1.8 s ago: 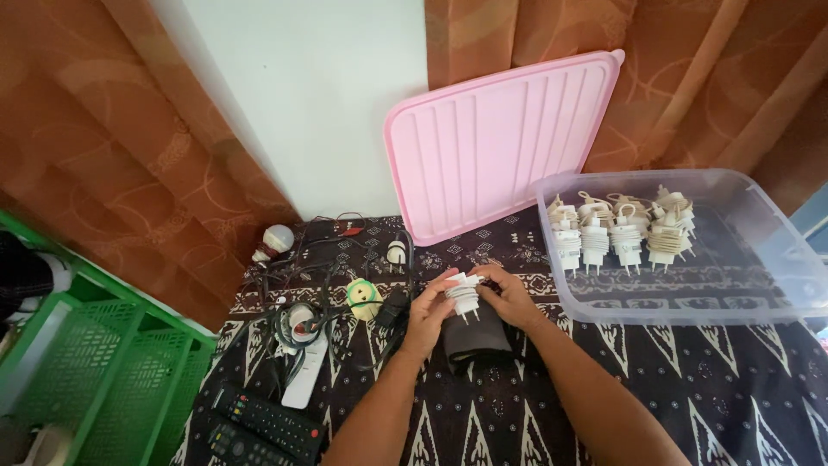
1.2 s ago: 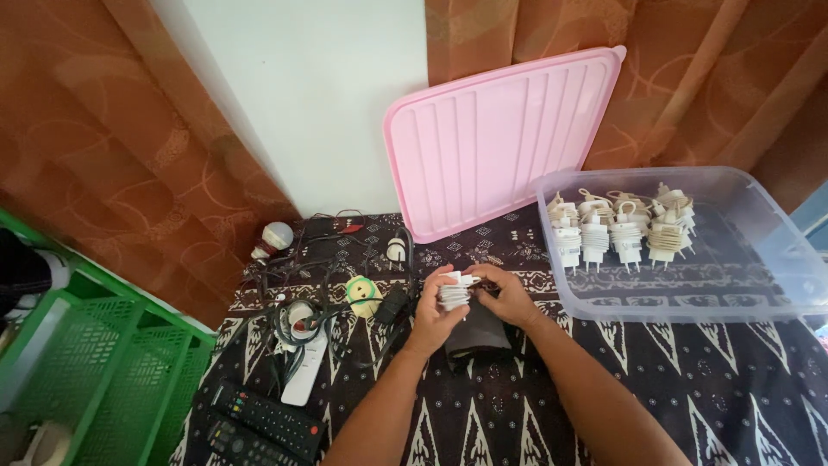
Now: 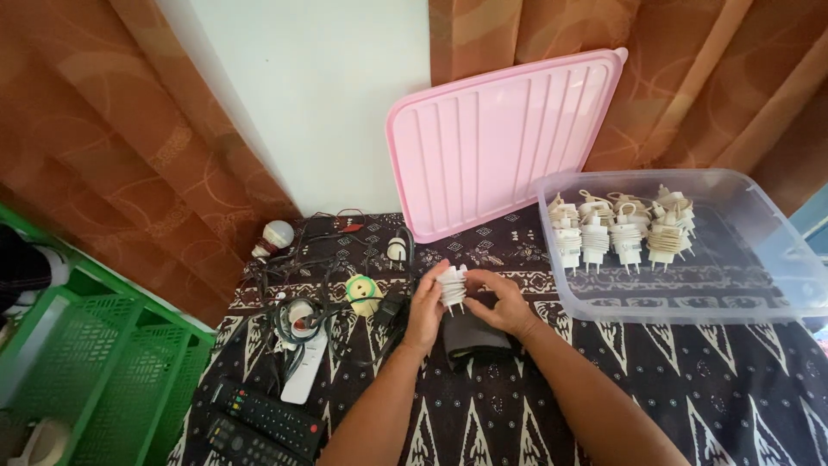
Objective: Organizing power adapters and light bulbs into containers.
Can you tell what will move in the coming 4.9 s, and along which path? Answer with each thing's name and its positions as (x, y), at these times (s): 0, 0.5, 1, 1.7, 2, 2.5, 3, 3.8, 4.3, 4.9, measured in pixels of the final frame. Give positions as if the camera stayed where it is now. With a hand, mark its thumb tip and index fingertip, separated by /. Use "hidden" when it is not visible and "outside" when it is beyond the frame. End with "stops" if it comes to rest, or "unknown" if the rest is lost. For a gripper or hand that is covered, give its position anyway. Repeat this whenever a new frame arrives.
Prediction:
left hand: (439, 283)/(447, 264) (436, 277)/(449, 268) (458, 294)/(449, 272) (439, 287)/(444, 277) (444, 290)/(444, 279) (449, 290)/(444, 279) (450, 291)/(446, 281) (439, 284)/(445, 272) stops
right hand: (466, 302)/(464, 274) (465, 299)/(465, 277) (464, 299)/(463, 280) (470, 285)/(464, 275) (472, 283)/(466, 274) (472, 286)/(464, 277) (473, 288)/(466, 279) (462, 313)/(454, 280) (466, 305)/(459, 282) (474, 290)/(461, 265)

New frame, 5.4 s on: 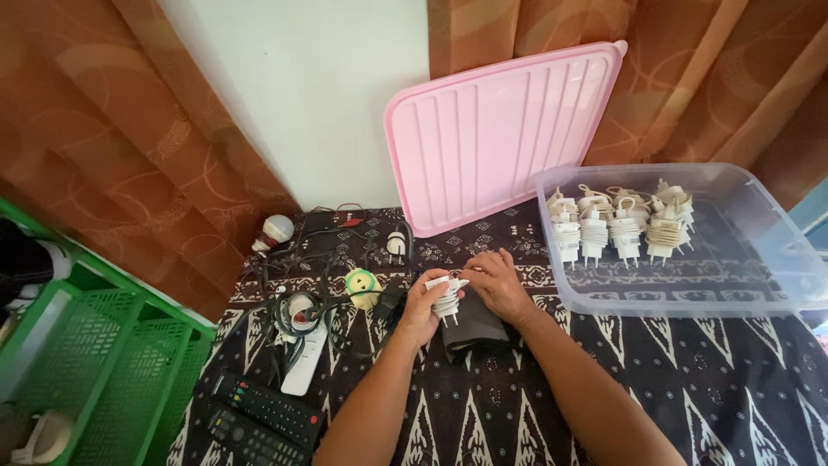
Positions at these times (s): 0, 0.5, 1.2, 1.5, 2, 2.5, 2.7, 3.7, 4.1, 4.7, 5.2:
white power adapter with wound cable: (444, 298) (443, 297) (447, 283) (450, 284) (460, 271) (496, 239) (538, 214) (608, 232) (613, 238) (600, 230) (613, 244)
left hand: (446, 284)/(447, 276) (445, 288)/(444, 275) (422, 269)/(442, 257) (418, 267)/(445, 257) (417, 268)/(438, 250) (417, 273)/(439, 255) (417, 270)/(438, 253) (419, 269)/(442, 252) (419, 268)/(443, 252) stops
right hand: (471, 284)/(462, 276) (471, 283)/(463, 276) (461, 299)/(463, 263) (447, 306)/(457, 259) (452, 291)/(467, 252) (480, 257)/(508, 221) (519, 230)/(552, 194) (596, 251)/(630, 218) (595, 259)/(628, 226) (590, 248)/(625, 213) (463, 269)/(468, 258)

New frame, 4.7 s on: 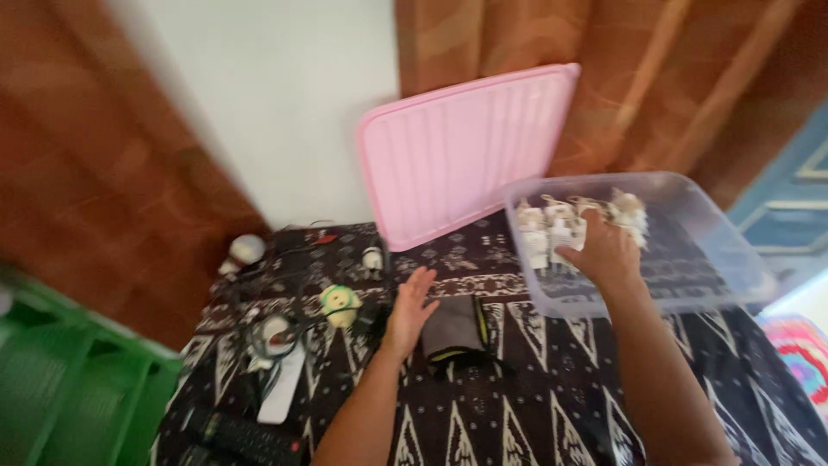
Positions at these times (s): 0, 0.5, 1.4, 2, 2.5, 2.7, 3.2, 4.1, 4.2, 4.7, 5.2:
white power adapter with wound cable: (567, 234) (578, 246) stops
white lamp socket with dark cord: (277, 334) (277, 334) (277, 334) (277, 334) (277, 334) (277, 334) (277, 334) (273, 288) (273, 282) (278, 242) (289, 217)
left hand: (403, 284)/(422, 268) (404, 284)/(425, 268) (411, 283)/(419, 264) (320, 262)/(322, 245) (278, 294)/(281, 288) (271, 299)/(272, 293) (267, 314)/(263, 312) (267, 280)/(265, 285) (265, 275)/(268, 279) (264, 237)/(274, 236) (279, 214)/(286, 214)
right hand: (559, 251)/(587, 217) (441, 280)/(446, 268) (441, 286)/(444, 283) stops

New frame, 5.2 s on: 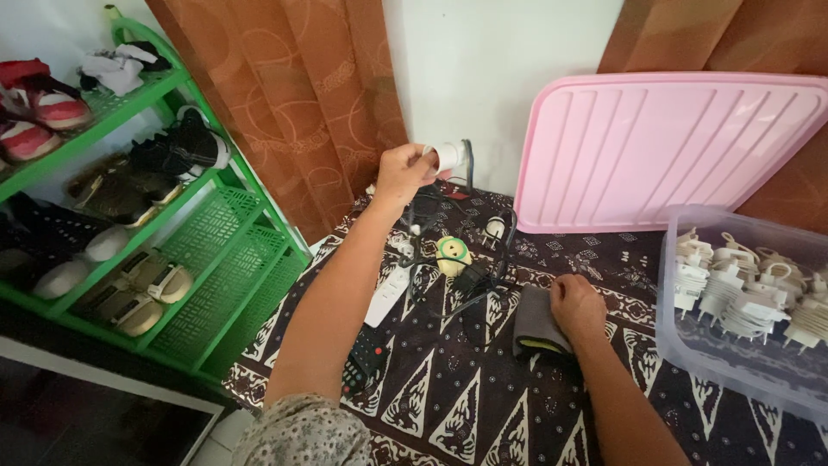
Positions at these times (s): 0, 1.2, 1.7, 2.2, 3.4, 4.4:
white lamp socket with dark cord: (446, 157) (452, 171) (494, 153) (540, 177) (542, 272) (560, 293)
left hand: (434, 153)/(439, 156) (438, 166)/(450, 156) (473, 150)/(488, 137) (519, 179)/(529, 166) (531, 273)/(530, 268) (541, 297)/(542, 289)
right hand: (556, 284)/(559, 283) (555, 284)/(558, 283) (555, 284)/(558, 282) (555, 283)/(558, 283) (551, 285)/(571, 253) (593, 268)/(592, 261)

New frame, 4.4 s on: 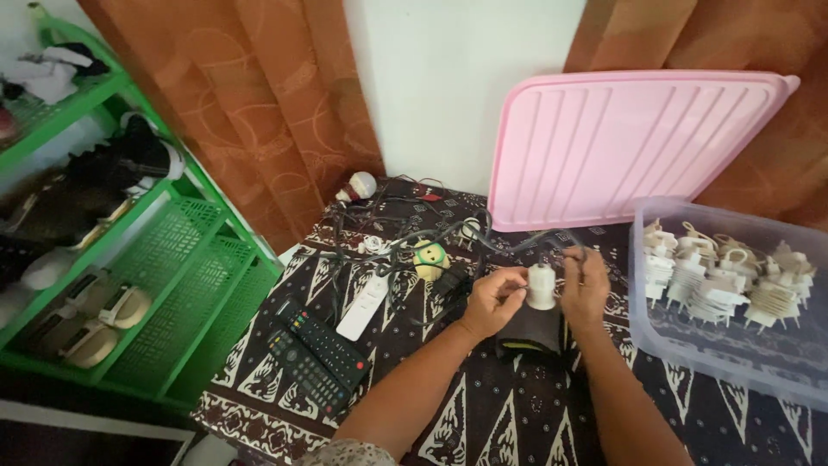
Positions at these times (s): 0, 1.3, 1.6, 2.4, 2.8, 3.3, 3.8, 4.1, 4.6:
white lamp socket with dark cord: (541, 286) (405, 215) (398, 234) (412, 248) stops
light bulb with holder and red wire: (360, 186) (360, 186) (360, 186) (360, 186) (360, 186) (367, 188) (369, 129) (444, 140) (526, 210)
left hand: (522, 291)/(523, 284) (413, 224)/(401, 205) (407, 244)/(388, 225) (399, 244)/(392, 253) (353, 187)/(338, 166) (373, 206)/(345, 174) (373, 145)/(366, 142) (429, 150)/(445, 154) (524, 225)/(523, 207)
right hand: (571, 259)/(569, 252) (524, 290)/(530, 278) (525, 289)/(532, 279) (526, 290)/(534, 283) (529, 292)/(537, 285) (531, 295)/(538, 284) (532, 293)/(541, 285) (535, 291)/(543, 283) (533, 268)/(548, 248)

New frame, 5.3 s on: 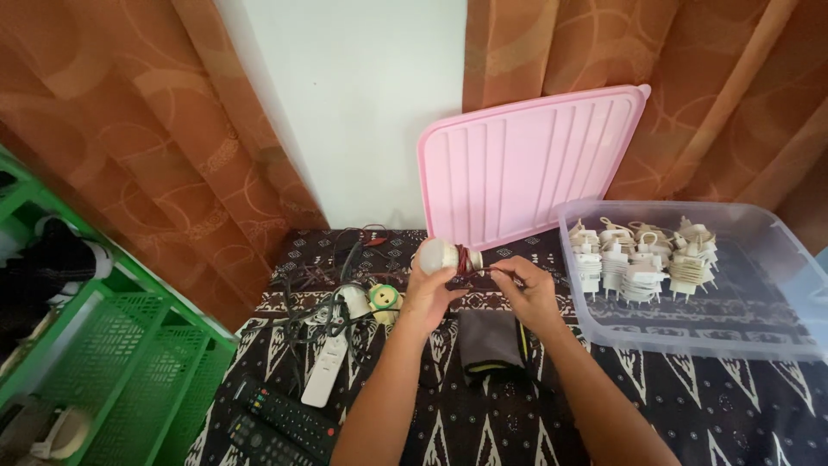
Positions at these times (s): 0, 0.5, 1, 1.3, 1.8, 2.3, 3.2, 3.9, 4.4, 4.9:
light bulb with holder and red wire: (445, 258) (446, 258) (463, 277) (462, 273) (443, 273) (458, 284) stops
left hand: (451, 269)/(437, 239) (429, 257)/(452, 249) (461, 283)/(459, 259) (470, 290)/(452, 258) (428, 274)/(433, 256) (449, 289)/(450, 261) (458, 290)/(449, 265) (440, 284)/(450, 269) (455, 299)/(451, 272) (458, 294)/(443, 272)
right hand: (495, 274)/(495, 269) (502, 273)/(500, 267) (497, 277)/(486, 268) (503, 264)/(501, 254) (517, 284)/(512, 277) (493, 297)/(477, 262) (492, 276)/(492, 274) (512, 275)/(506, 265) (477, 289)/(471, 282) (480, 279)/(480, 267)

